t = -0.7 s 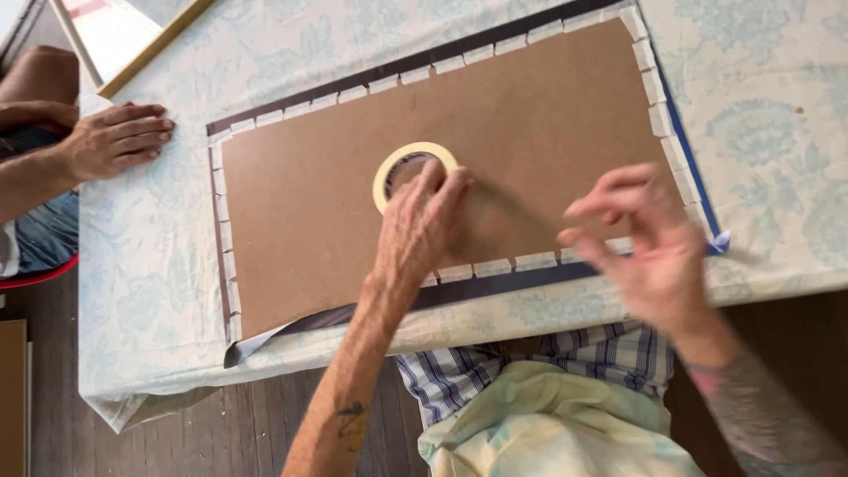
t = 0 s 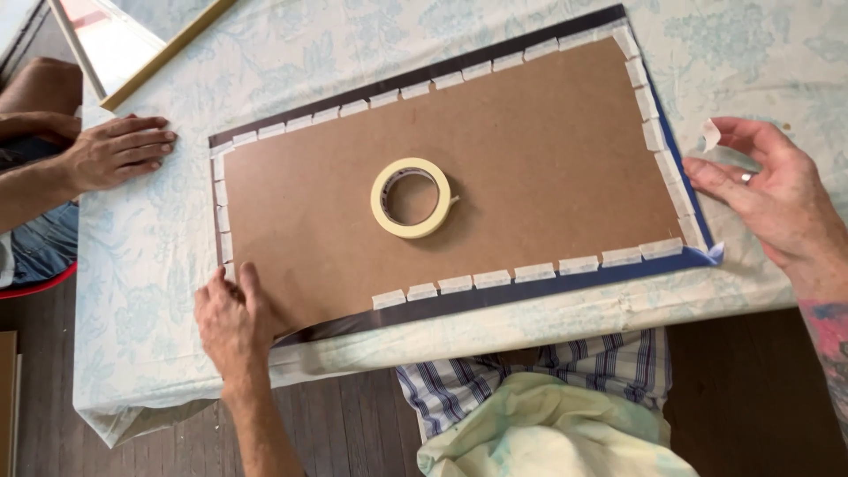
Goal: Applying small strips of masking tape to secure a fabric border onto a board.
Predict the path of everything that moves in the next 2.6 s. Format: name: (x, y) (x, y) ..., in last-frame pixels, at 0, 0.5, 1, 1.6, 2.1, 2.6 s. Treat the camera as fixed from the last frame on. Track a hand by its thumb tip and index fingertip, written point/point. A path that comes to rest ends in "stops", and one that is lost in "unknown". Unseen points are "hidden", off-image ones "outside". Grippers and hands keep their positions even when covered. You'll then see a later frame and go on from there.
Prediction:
brown board with dark fabric border: (453, 183) (446, 188) (419, 188) stops
small strip of masking tape: (710, 134) (692, 138) (724, 209) (706, 200) (701, 203) (680, 207)
left hand: (246, 266)/(221, 271) (223, 275)/(210, 282) (564, 275)/(569, 244) (633, 266)/(662, 241) (637, 250)/(644, 252) (645, 255)/(647, 258)
right hand: (693, 170)/(710, 129) (668, 181)/(695, 130) (674, 280)/(742, 199) (654, 259)/(718, 189) (658, 281)/(717, 191) (659, 270)/(684, 196)

